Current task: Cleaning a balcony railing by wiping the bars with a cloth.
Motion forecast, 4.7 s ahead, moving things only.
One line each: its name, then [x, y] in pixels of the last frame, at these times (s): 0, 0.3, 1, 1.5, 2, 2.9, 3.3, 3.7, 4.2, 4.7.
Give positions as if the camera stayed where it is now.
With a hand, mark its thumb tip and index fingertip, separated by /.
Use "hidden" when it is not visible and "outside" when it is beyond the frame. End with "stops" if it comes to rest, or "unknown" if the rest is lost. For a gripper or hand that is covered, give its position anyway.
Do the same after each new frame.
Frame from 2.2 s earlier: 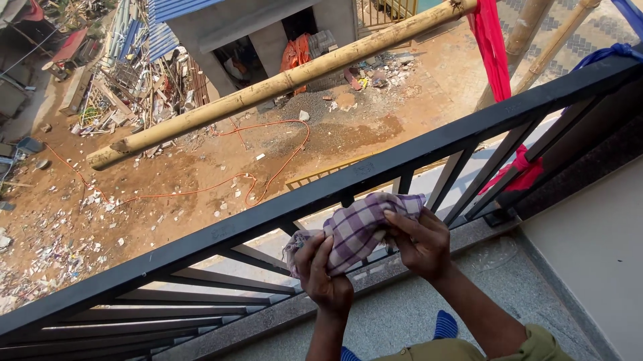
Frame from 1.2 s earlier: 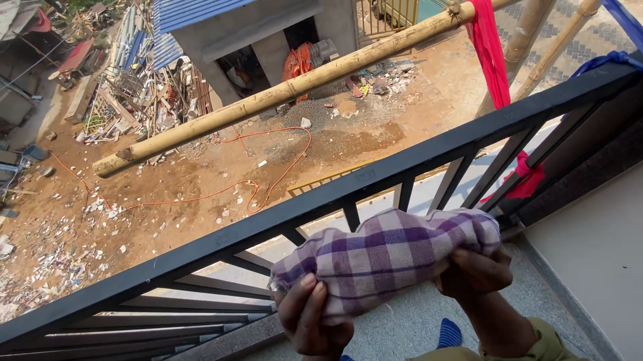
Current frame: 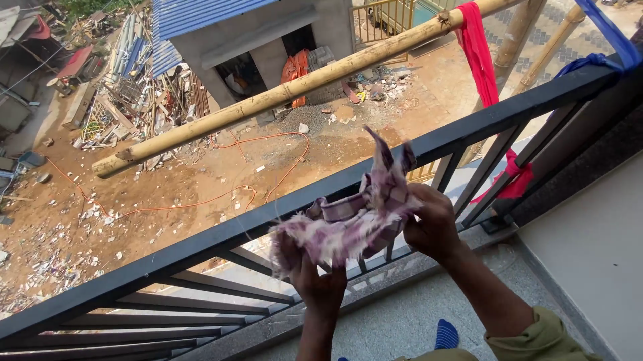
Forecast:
purple checkered cloth: [350, 221] [367, 246] [351, 215] [366, 251] [351, 265] [372, 276] [373, 288] [365, 259] [359, 262] [365, 263]
left hand: [333, 248]/[322, 238] [336, 248]/[334, 239] [306, 263]/[298, 255] [339, 275]/[335, 264] [325, 276]/[323, 263] [359, 280]/[365, 277] [346, 296]/[345, 279] [340, 277]/[340, 265] [343, 267]/[345, 256] [346, 264]/[348, 256]
right hand: [398, 208]/[395, 204] [391, 220]/[375, 206] [398, 232]/[396, 200] [401, 243]/[387, 223] [394, 254]/[377, 236] [401, 280]/[392, 269] [399, 284]/[406, 264] [400, 270]/[393, 249] [391, 264]/[383, 248] [395, 271]/[379, 253]

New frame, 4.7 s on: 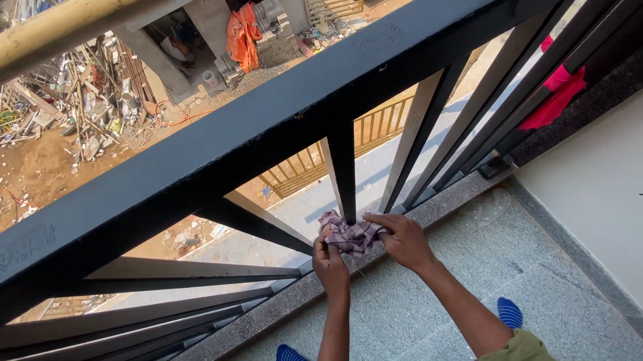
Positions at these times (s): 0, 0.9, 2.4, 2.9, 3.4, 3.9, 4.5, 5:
purple checkered cloth: [352, 236] [353, 237] [344, 241] [349, 239] [354, 236] [363, 220] [382, 170] [365, 128]
left hand: [332, 239]/[333, 231] [340, 250]/[345, 248] [323, 244]/[319, 234] [327, 253]/[324, 244] [328, 252]/[327, 247] [329, 230]/[325, 221] [353, 194]/[349, 183] [323, 155]/[322, 139]
right hand: [384, 239]/[365, 223] [380, 245]/[371, 230] [370, 237]/[353, 218] [368, 243]/[362, 236] [374, 244]/[368, 236] [407, 221]/[392, 200] [437, 197]/[407, 161] [431, 162]/[398, 118]

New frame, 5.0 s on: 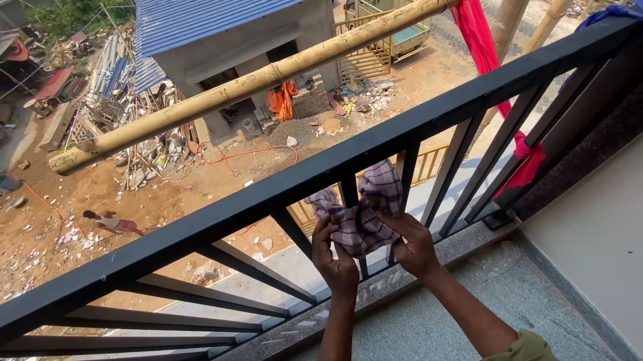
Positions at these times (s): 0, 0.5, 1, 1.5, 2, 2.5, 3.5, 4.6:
purple checkered cloth: [362, 219] [371, 206] [355, 207] [346, 214] [339, 244] [328, 241] [342, 272] [333, 239]
left hand: [337, 234]/[336, 225] [349, 225]/[348, 221] [333, 234]/[329, 225] [326, 247]/[319, 241] [320, 252]/[316, 243] [308, 250]/[306, 241] [303, 266]/[311, 261] [319, 258]/[313, 247]
right hand: [402, 239]/[381, 214] [400, 227]/[383, 199] [393, 227]/[381, 208] [374, 220]/[372, 204] [370, 230]/[350, 218] [366, 234]/[345, 220] [366, 246]/[358, 254] [359, 249]/[349, 239]

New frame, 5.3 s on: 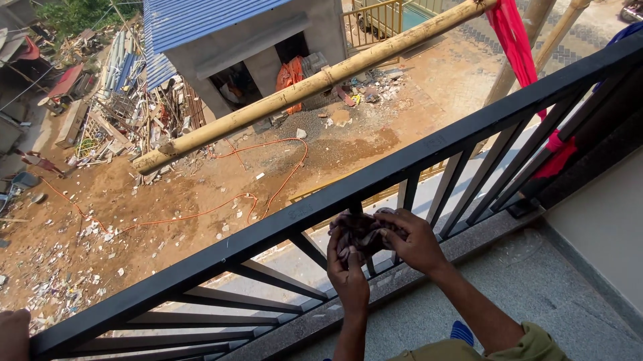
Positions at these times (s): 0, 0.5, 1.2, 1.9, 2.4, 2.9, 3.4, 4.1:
purple checkered cloth: [362, 235] [364, 237] [369, 231] [379, 242] [372, 247] [382, 275] [387, 280] [368, 290]
left hand: [354, 257]/[342, 237] [355, 250]/[346, 233] [359, 264]/[347, 249] [372, 256]/[369, 246] [363, 264]/[359, 256] [368, 283]/[364, 283] [375, 284]/[370, 285] [359, 303]/[344, 281]
right hand: [382, 242]/[376, 226] [383, 238]/[376, 223] [387, 253]/[403, 225] [407, 242]/[402, 227] [403, 258]/[395, 243] [410, 272]/[394, 256] [416, 277]/[408, 271] [402, 292]/[390, 275]

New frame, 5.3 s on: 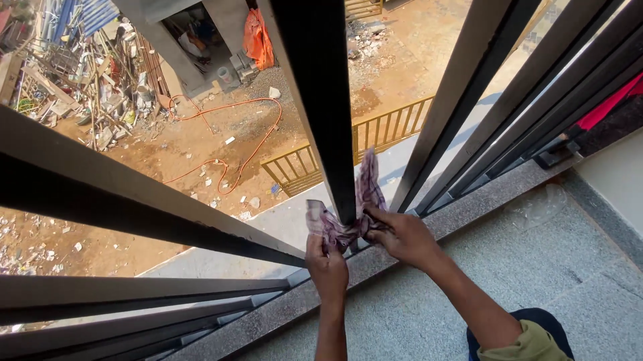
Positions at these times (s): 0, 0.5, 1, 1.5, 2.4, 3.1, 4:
purple checkered cloth: [349, 223] [358, 237] [361, 245] [367, 257] [391, 220] [402, 190] [365, 214]
left hand: [331, 241]/[330, 239] [339, 253]/[336, 246] [335, 263]/[331, 249] [346, 269]/[346, 262] [363, 227]/[357, 205] [359, 169]/[356, 138] [329, 211]/[330, 206]
right hand: [380, 232]/[381, 223] [386, 239]/[383, 229] [386, 243]/[376, 225] [386, 247]/[377, 239] [418, 211]/[398, 189] [426, 160]/[397, 138] [387, 201]/[379, 163]

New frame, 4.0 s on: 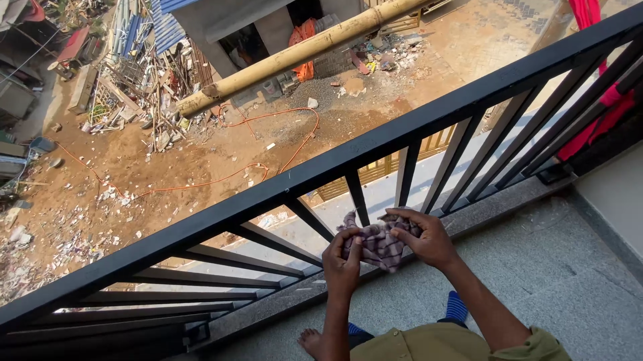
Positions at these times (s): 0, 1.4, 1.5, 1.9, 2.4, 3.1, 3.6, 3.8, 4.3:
purple checkered cloth: [379, 243] [368, 236] [359, 235] [378, 240] [380, 242] [382, 251] [381, 251] [373, 252] [380, 250]
left hand: [360, 240]/[360, 236] [359, 242]/[338, 218] [361, 242]/[341, 219] [367, 246]/[355, 223] [388, 255]/[364, 228] [359, 243]/[364, 241] [343, 242]/[355, 246] [336, 241]/[348, 250] [326, 240]/[337, 242]
right hand: [391, 237]/[387, 216] [406, 241]/[408, 203] [396, 257]/[389, 210] [390, 241]/[374, 221] [386, 236]/[379, 231] [394, 244]/[388, 235] [417, 238]/[413, 229] [416, 231]/[413, 227] [415, 228]/[414, 229]

